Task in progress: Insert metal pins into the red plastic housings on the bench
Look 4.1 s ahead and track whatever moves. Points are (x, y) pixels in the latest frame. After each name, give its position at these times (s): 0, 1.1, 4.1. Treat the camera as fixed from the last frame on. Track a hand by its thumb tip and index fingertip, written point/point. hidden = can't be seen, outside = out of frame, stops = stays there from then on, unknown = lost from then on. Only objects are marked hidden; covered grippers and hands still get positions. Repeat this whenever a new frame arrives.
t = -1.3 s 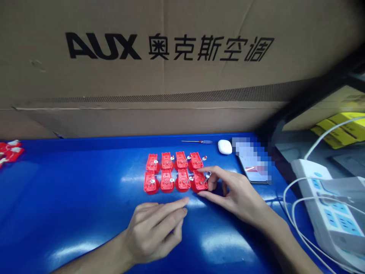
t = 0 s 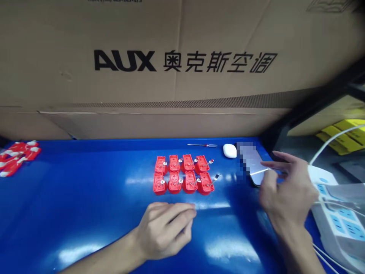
red plastic housing: (159, 183) (159, 183) (172, 213)
metal pin with white disc: (163, 182) (163, 182) (172, 218)
left hand: (188, 217)/(198, 215) (161, 192)/(149, 169) (172, 221)/(175, 202)
right hand: (271, 169)/(278, 151) (252, 183)/(242, 178) (285, 180)/(282, 175)

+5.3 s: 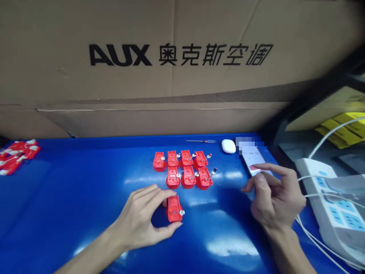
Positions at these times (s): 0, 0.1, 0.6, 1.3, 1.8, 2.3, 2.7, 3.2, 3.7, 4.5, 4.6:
red plastic housing: (175, 209) (176, 209) (177, 211) (179, 209) (180, 209) (179, 209) (181, 209) (174, 211) (179, 229) (174, 216) (174, 216)
metal pin with white disc: (182, 212) (183, 213) (186, 219) (191, 230) (192, 227) hidden hidden hidden hidden (194, 207) (196, 208)
small metal spring: hidden hidden hidden hidden hidden hidden hidden hidden (184, 234) (177, 223) (177, 223)
left hand: (177, 220)/(177, 196) (176, 217)/(179, 199) (184, 223)/(185, 206) (181, 223)/(184, 226) (179, 220)/(184, 225) (177, 221)/(184, 229) (176, 219)/(186, 222) (179, 224)/(184, 220) (187, 240)/(186, 214) (183, 235)/(181, 204) (179, 237)/(182, 203)

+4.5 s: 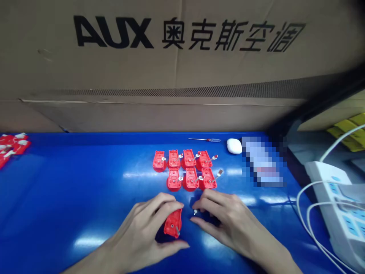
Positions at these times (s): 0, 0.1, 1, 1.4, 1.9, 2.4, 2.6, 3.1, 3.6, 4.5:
red plastic housing: (173, 223) (174, 223) (179, 218) (180, 219) (180, 217) (181, 218) stops
metal pin with white disc: (195, 212) (197, 213) (205, 218) (204, 214) (207, 213) (209, 213) (210, 213) (211, 212) (211, 213) hidden
small metal spring: (177, 231) (177, 230) (183, 222) (185, 225) (185, 222) (187, 223) (187, 223) (188, 222) (188, 222) (190, 225)
left hand: (183, 244)/(182, 210) (179, 245)/(183, 209) (189, 236)/(193, 201) (185, 230)/(191, 206) (185, 225)/(191, 205) (186, 229)/(193, 205) (186, 228)/(193, 207) (189, 228)/(192, 206) stops
right hand: (197, 219)/(194, 213) (198, 218)/(195, 215) (203, 225)/(200, 217) (202, 223)/(201, 213) (205, 216)/(206, 217) (196, 235)/(194, 221) (198, 234)/(195, 224) (211, 218)/(213, 216) (212, 217)/(210, 215) (196, 242)/(193, 225)

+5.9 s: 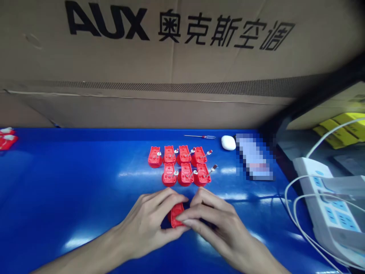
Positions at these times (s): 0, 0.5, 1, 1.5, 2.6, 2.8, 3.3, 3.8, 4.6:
small metal spring: hidden (193, 217) (197, 209) hidden hidden hidden (202, 204) stops
left hand: (184, 223)/(187, 208) (186, 225)/(188, 205) (187, 227)/(188, 204) (187, 226)/(188, 203) (187, 227)/(188, 204) (187, 227)/(188, 204) (187, 227)/(187, 203) (184, 225)/(188, 204) (181, 223)/(189, 199)
right hand: (188, 227)/(179, 225) (194, 222)/(189, 217) (194, 201)/(197, 210) (193, 201)/(198, 207) (201, 205)/(208, 209) (202, 204)/(209, 212) (204, 197)/(213, 209) (189, 229)/(186, 219) (187, 226)/(182, 228)

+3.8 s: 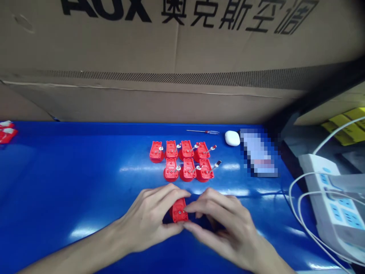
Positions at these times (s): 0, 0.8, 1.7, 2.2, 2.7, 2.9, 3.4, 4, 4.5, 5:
red plastic housing: (180, 210) (179, 209) (178, 216) (154, 181) (153, 174) (154, 172) (154, 171) stops
red plastic housing: (156, 151) (156, 151) (156, 151) (156, 151) (156, 151) (156, 151) (156, 151) (156, 151) (156, 149) (141, 140)
metal pin with white disc: (161, 148) (161, 148) (161, 148) (161, 148) (161, 148) (161, 148) (161, 148) (161, 148) (160, 147) (135, 131)
left hand: (185, 220)/(189, 199) (182, 218)/(191, 195) (186, 225)/(189, 200) (158, 183)/(160, 166) (160, 181)/(158, 168) (161, 178)/(148, 166) (159, 177)/(148, 167) (147, 164)/(151, 150) (146, 153)/(157, 144) (132, 153)/(133, 136)
right hand: (191, 224)/(187, 214) (188, 221)/(183, 223) (205, 196)/(203, 201) (208, 192)/(204, 189) (243, 166)/(237, 160) (260, 112)/(250, 116) (228, 128)/(223, 132) (235, 126)/(230, 129) (238, 127)/(233, 130) (242, 130)/(236, 132)

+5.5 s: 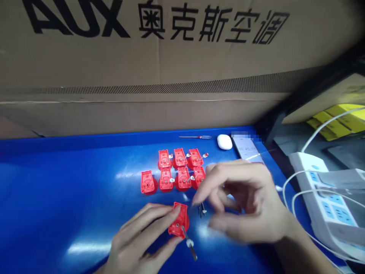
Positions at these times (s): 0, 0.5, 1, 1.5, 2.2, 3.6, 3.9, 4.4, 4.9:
red plastic housing: (148, 183) (148, 183) (147, 173) (147, 162) stops
metal pin with white disc: (190, 244) (194, 234) (193, 236) (192, 238) (191, 232) hidden hidden hidden hidden
left hand: (175, 232)/(182, 215) (162, 227)/(153, 197) (151, 181)/(142, 162) (149, 170)/(142, 149) (152, 192)/(146, 173) (179, 233)/(185, 223) (179, 232)/(185, 222) (179, 229)/(186, 218) (178, 229)/(186, 220)
right hand: (203, 222)/(198, 209) (194, 259)/(184, 249) outside/(184, 248) outside/(182, 249) (191, 269)/(185, 238) (191, 242)/(187, 234) (189, 238)/(185, 232) (183, 231)/(181, 235) (189, 225)/(181, 231)

